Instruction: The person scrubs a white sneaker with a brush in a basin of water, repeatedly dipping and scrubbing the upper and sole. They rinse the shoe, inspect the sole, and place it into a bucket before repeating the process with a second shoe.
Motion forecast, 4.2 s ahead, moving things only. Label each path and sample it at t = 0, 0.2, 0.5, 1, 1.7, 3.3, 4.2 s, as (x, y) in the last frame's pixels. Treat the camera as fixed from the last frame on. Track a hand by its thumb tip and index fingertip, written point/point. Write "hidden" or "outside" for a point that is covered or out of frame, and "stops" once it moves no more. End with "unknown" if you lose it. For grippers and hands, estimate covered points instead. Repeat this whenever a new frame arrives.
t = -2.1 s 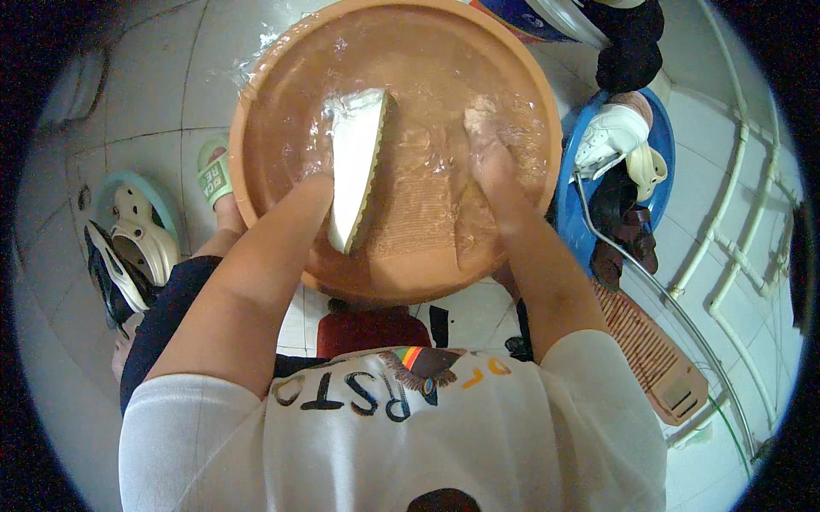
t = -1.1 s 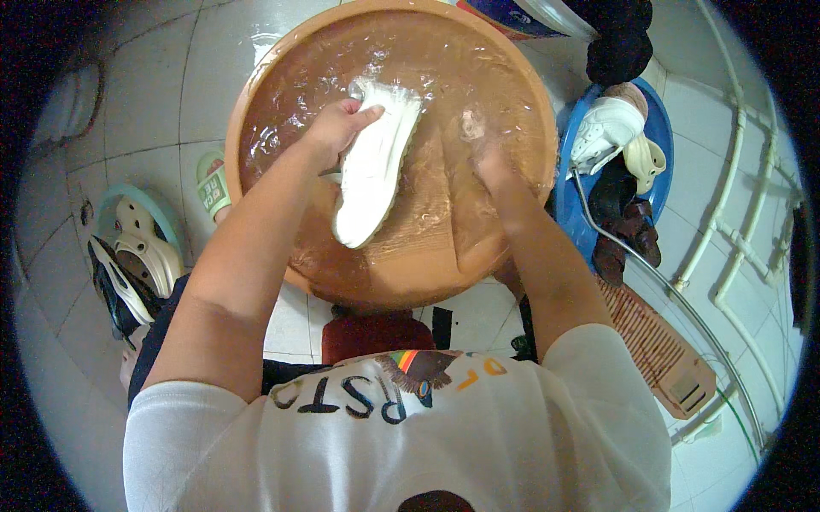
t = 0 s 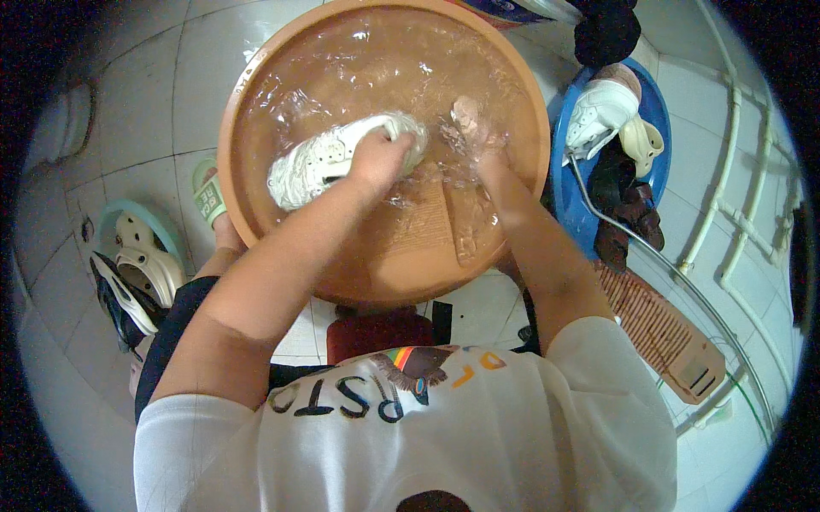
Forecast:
cream-white sneaker with ribbed brown sole: (343, 160) (338, 171) (344, 173) (354, 155) (402, 116) (455, 286) (453, 132)
peach-handled scrub brush: (466, 120) (410, 128) (419, 136) (458, 103) (445, 97) (622, 327) (472, 105)
left hand: (412, 136)/(401, 147) (425, 171)/(419, 179) (423, 181)/(421, 187) (413, 194)/(404, 180) (409, 168)/(399, 151) (103, 36)/outside (186, 123)/(281, 111)
right hand: (452, 122)/(452, 110) (430, 149)/(429, 124) (431, 167)/(428, 132) (446, 97)/(443, 91) (416, 124)/(429, 87) (497, 357)/(669, 307) (445, 148)/(475, 107)

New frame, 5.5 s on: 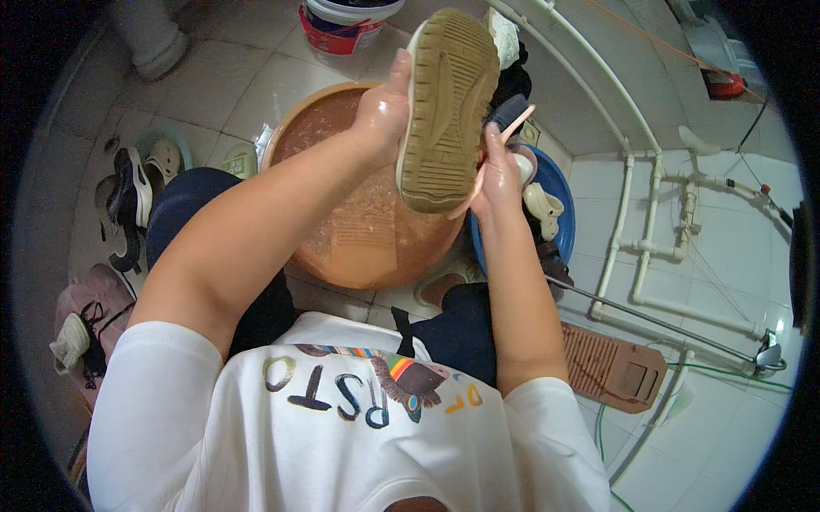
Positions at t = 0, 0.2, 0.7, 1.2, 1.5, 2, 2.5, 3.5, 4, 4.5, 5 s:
cream-white sneaker with ribbed brown sole: (448, 110) (457, 116) (447, 105) (447, 110) (451, 102) (462, 121) (452, 123) (414, 112) (496, 83) (532, 78) (527, 81)
peach-handled scrub brush: (510, 125) (497, 124) (510, 134) (507, 121) (510, 115) hidden hidden (484, 127) (537, 129) (545, 121) (540, 111)
left hand: (405, 54)/(445, 80) (403, 54)/(453, 77) (377, 40)/(441, 55) (389, 32)/(463, 44) (397, 26)/(466, 41) (427, 18)/(489, 42) (435, 44)/(462, 37) (404, 66)/(408, 85) (465, 87)/(449, 74) (460, 90)/(459, 100) (464, 121)/(464, 132)
right hand: (490, 128)/(473, 129) (479, 126)/(441, 124) (489, 125)/(449, 110) (472, 134)/(441, 121) (482, 124)/(453, 109) (486, 107)/(454, 100) (495, 107)/(448, 99) (456, 120)/(443, 135) (523, 122)/(496, 113) (556, 97)/(547, 99) (534, 96)/(531, 109)

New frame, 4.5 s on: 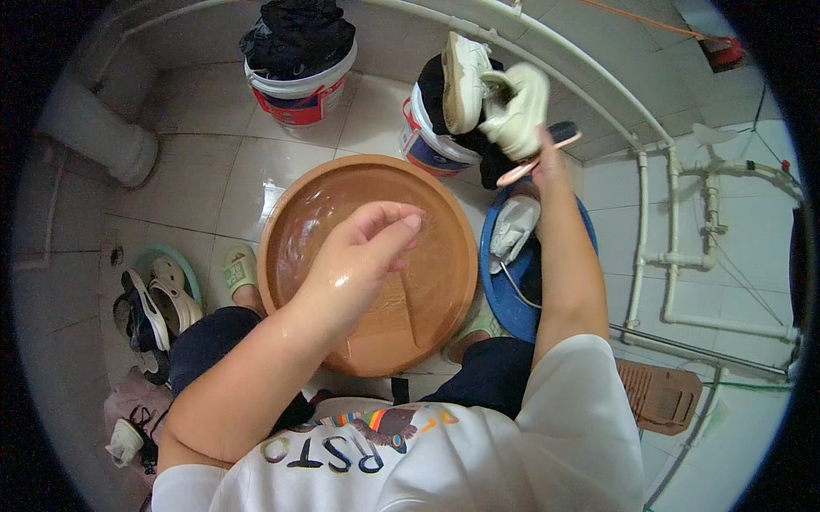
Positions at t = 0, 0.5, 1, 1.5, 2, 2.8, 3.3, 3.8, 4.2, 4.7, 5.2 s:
cream-white sneaker with ribbed brown sole: (515, 113) (510, 118) (508, 141) stops
peach-handled scrub brush: (541, 154) (533, 143) (540, 196) (512, 224) (415, 201) (363, 229) (382, 210) (394, 205) (385, 211) (354, 238) (380, 219)
white sneaker with circle-patterned tan sole: (514, 228) (514, 228) (514, 228) (505, 224) (359, 247) (340, 267) (342, 236) (370, 244) (366, 241) (367, 227) (368, 240)
left hand: (412, 219)/(420, 218) (435, 232)/(440, 236) (427, 243)/(428, 251) (401, 256)/(386, 245) (346, 259)/(342, 242) (334, 271)/(324, 273) (333, 251)/(314, 233) (360, 277)/(342, 229) (366, 267)/(339, 233) (358, 261)/(331, 231) (356, 266)/(336, 231)
right hand: (548, 124)/(538, 124) (523, 129)/(523, 141) (522, 207)/(544, 200) (519, 226)/(528, 202) (407, 216)/(426, 197) (364, 239)/(363, 232) (381, 227)/(384, 221) (392, 223)/(397, 212) (382, 235)/(386, 216) (364, 244)/(368, 230) (379, 231)/(384, 214)

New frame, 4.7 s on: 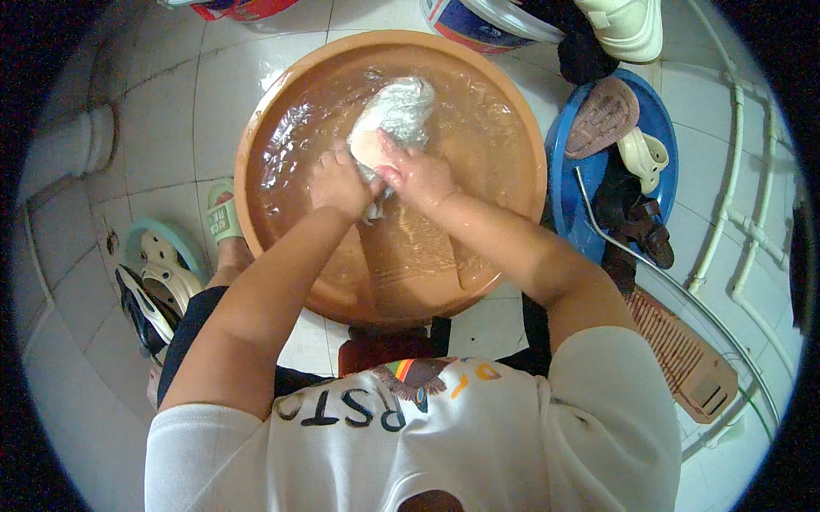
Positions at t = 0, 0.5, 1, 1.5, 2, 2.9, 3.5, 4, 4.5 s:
peach-handled scrub brush: (372, 150) (408, 117) (411, 101) (414, 95) (370, 149) (378, 108) (435, 115) (421, 125) (418, 113)
white sneaker with circle-patterned tan sole: (391, 131) (394, 148) (380, 143) (368, 148) (372, 158) (356, 178) (396, 144) (390, 157) (398, 152)
left hand: (381, 182)/(337, 144) (380, 188)/(344, 144) (367, 186)/(335, 145) (353, 178)/(339, 162) (347, 174)/(327, 150) (338, 172)/(338, 174) (309, 155)/(328, 164) (335, 127)/(372, 132) (350, 134)/(348, 140)
right hand: (387, 159)/(392, 134) (409, 135)/(414, 110) (411, 122)/(419, 99) (409, 116)/(421, 109) (380, 165)/(380, 143) (381, 140)/(385, 110) (402, 141)/(429, 98) (400, 163)/(422, 102) (402, 164)/(426, 87)

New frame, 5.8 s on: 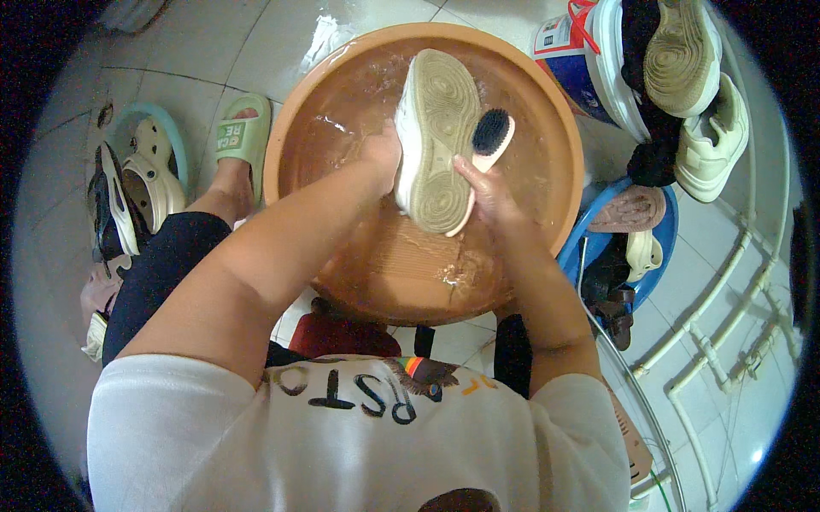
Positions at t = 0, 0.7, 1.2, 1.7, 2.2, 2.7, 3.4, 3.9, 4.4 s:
peach-handled scrub brush: (488, 147) (504, 158) (555, 161) (682, 469) (630, 427) (636, 382) (646, 410) (627, 308) (677, 305)
white sneaker with circle-patterned tan sole: (437, 141) (464, 172) (476, 148) (664, 343) (532, 338) (525, 302) (569, 369) (502, 270) (652, 266)
left hand: (392, 123)/(401, 140) (414, 148)/(410, 164) (445, 189)/(449, 213) (507, 277)/(526, 274) (353, 148)/(528, 176) (512, 334)/(541, 231) (496, 374)/(611, 269) (426, 245)/(521, 185) (614, 413)/(595, 238)
right hand: (455, 162)/(446, 154) (479, 175)/(468, 169) (490, 192)/(499, 157) (573, 453)/(671, 408) (500, 431)/(612, 385) (589, 411)/(608, 348) (584, 417)/(577, 357) (592, 304)/(594, 258) (674, 334)/(641, 259)

